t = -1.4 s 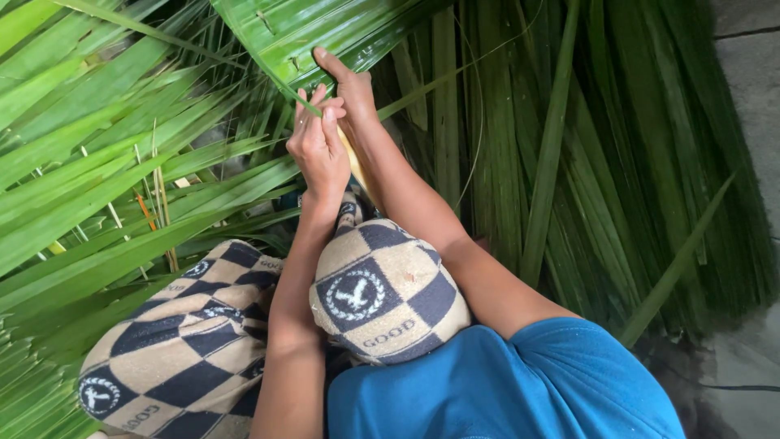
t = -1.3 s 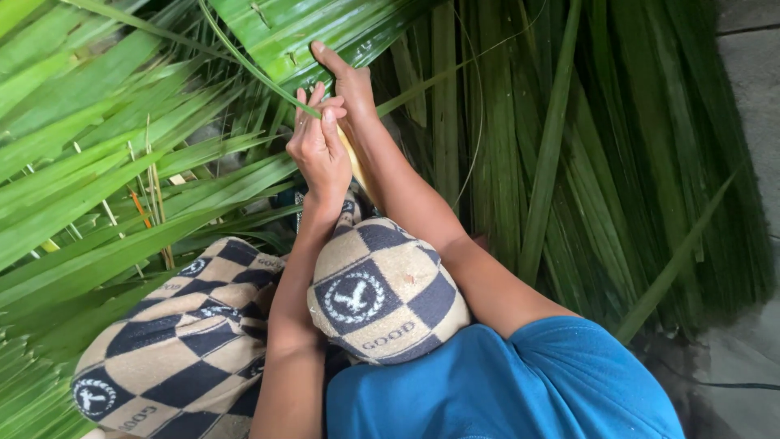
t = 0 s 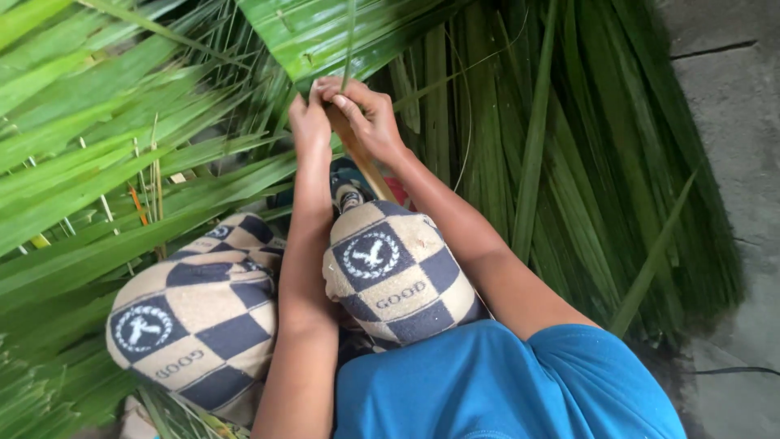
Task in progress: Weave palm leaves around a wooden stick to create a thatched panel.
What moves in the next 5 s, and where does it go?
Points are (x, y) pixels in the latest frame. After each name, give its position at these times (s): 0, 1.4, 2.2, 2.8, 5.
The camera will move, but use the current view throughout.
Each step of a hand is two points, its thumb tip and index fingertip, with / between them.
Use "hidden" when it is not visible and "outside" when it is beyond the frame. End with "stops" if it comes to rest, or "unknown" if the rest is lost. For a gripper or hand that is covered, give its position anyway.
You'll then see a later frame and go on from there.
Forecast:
thatched palm leaf panel on a wooden stick: (329, 34) outside outside (336, 67) (250, 183)
thin green stitching strip: (350, 43) hidden hidden hidden (637, 89)
left hand: (314, 82)/(324, 92) (336, 122)/(350, 139) (329, 86)/(346, 102) (361, 167)/(354, 166) (106, 159)/(207, 180)
right hand: (335, 99)/(322, 101) outside (507, 388)/(505, 383) (484, 328)/(489, 323) (553, 30)/(551, 29)

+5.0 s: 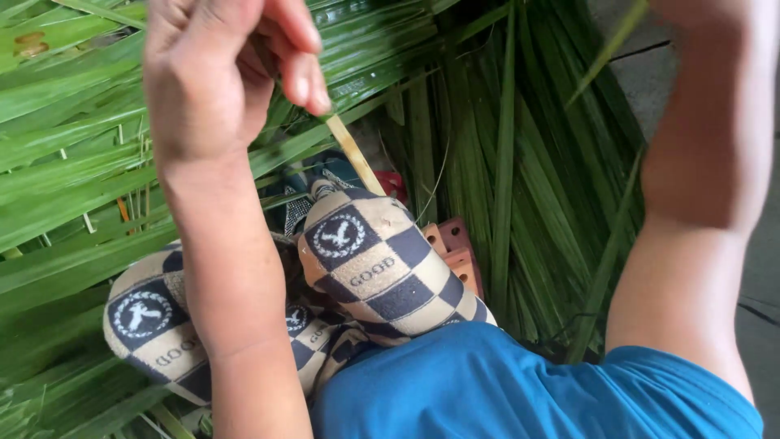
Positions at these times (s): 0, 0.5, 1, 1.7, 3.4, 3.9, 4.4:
thatched palm leaf panel on a wooden stick: (353, 55) (353, 55) (332, 56) (326, 50) (362, 94) stops
thin green stitching strip: (609, 51) (490, 89) (373, 126) (444, 123) hidden hidden hidden
long green palm leaves: hidden hidden hidden hidden hidden (618, 202) (714, 196)
left hand: outside/(313, 34) outside/(258, 17) (338, 120)/(333, 134) (345, 118)/(343, 126) unknown

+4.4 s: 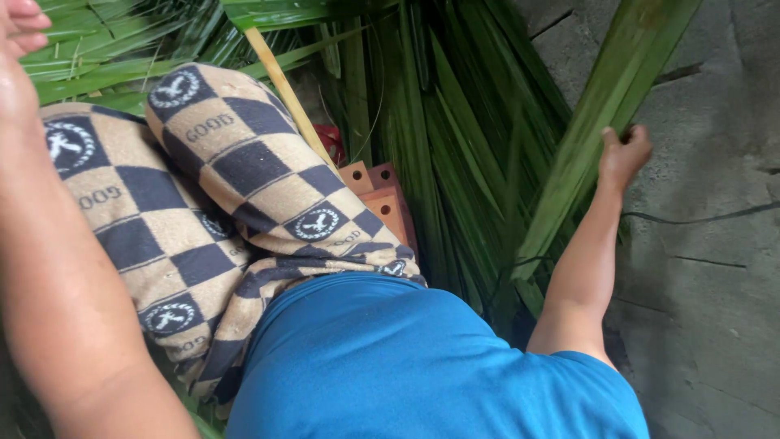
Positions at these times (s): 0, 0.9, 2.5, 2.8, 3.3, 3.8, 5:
long green palm leaves: (603, 110) outside outside outside outside outside outside
left hand: outside/(35, 9) (319, 40)/(312, 26) outside outside outside outside outside
right hand: (612, 126)/(626, 140) outside unknown

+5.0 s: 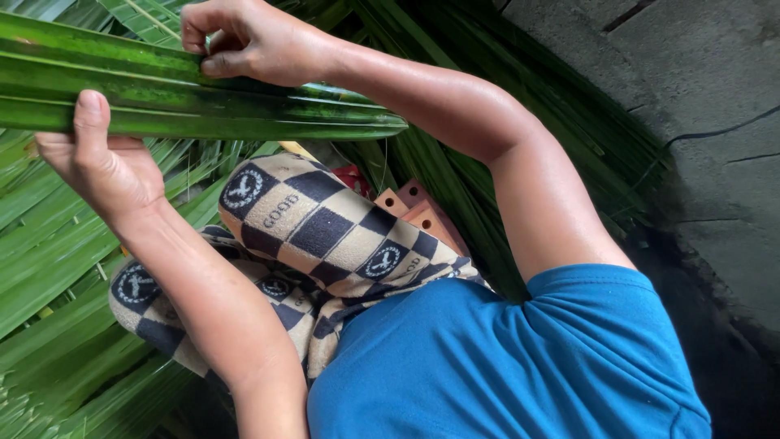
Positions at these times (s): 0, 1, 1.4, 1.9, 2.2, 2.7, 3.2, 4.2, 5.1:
long green palm leaves: (171, 88) (118, 100) (214, 71) (274, 83) (302, 83) (294, 136) (276, 141) (271, 142) (273, 130)
left hand: (93, 97)/(70, 96) (45, 112)/(36, 123) (161, 98)/(168, 97) (237, 107)/(241, 108) (267, 119)/(254, 106) (265, 161)/(260, 161) (239, 147)/(232, 149) (249, 140)/(242, 141) (251, 134)/(243, 134)

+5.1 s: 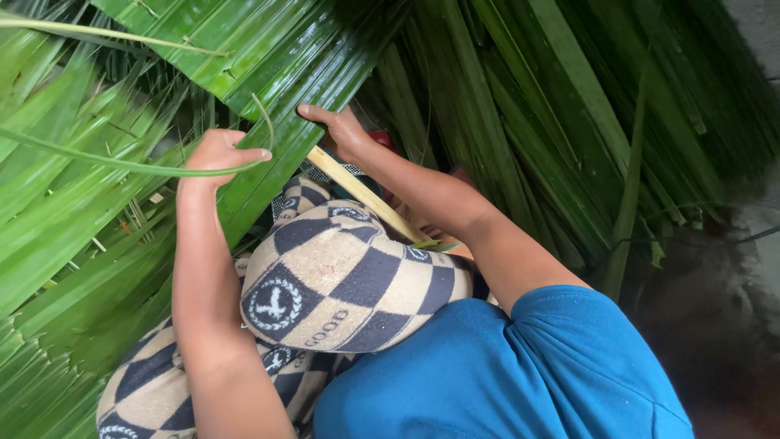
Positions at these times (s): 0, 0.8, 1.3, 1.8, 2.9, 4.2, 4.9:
thatched palm leaf panel on a wooden stick: (238, 43) (238, 43) (238, 43) (238, 43) (238, 43) (253, 57) (256, 50)
long green palm leaves: (286, 132) (289, 135) (285, 138) (283, 142) (324, 87) (347, 78) (355, 72)
left hand: (260, 156)/(247, 145) (274, 150)/(268, 146) (263, 154)/(259, 150) (259, 156)/(252, 152) (285, 123)/(284, 123) (282, 119)/(277, 134) (273, 119)/(271, 119)
right hand: (303, 104)/(312, 93) (303, 107)/(313, 93) (300, 113)/(308, 99) (294, 114)/(301, 101) (291, 114)/(302, 107) unknown

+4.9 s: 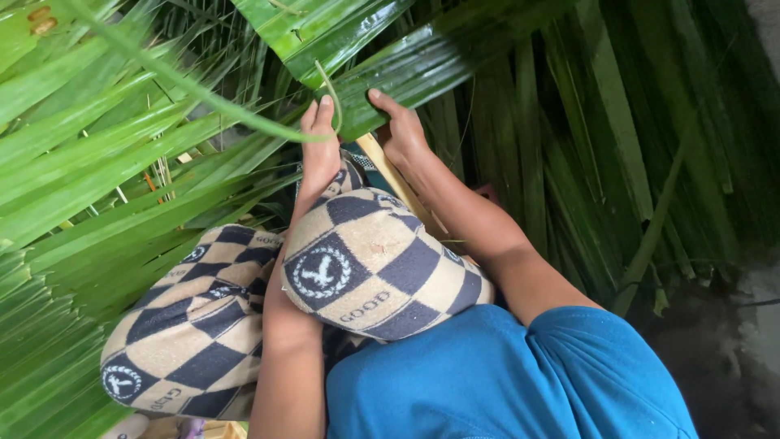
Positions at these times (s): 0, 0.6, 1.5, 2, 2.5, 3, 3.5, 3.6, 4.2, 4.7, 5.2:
thatched palm leaf panel on a wooden stick: (323, 27) (323, 27) (323, 27) (311, 27) (295, 18) (269, 7) (278, 11) (276, 9) (268, 22) (276, 20) (265, 20)
long green palm leaves: (414, 67) (406, 78) (392, 46) (393, 60) (365, 50) (352, 29) (359, 29) (358, 27) (370, 67) (364, 68) (377, 68)
left hand: (329, 97)/(323, 99) (325, 95)/(320, 95) (307, 94)/(319, 94) (326, 123)/(337, 135) (298, 99)/(311, 112) (306, 97)/(309, 116) (294, 57)/(262, 65) (290, 57)/(283, 58) (322, 99)/(310, 98) (324, 96)/(308, 103) (325, 99)/(315, 111)
right hand: (367, 89)/(375, 89) (373, 95)/(375, 101) (352, 71)/(357, 62) (360, 91)/(359, 87) (331, 72)/(338, 66) (313, 49)/(327, 88) (312, 54)/(312, 62) (312, 52)/(318, 68) (354, 69)/(362, 68) (374, 47)/(381, 25) (403, 64)/(399, 95)

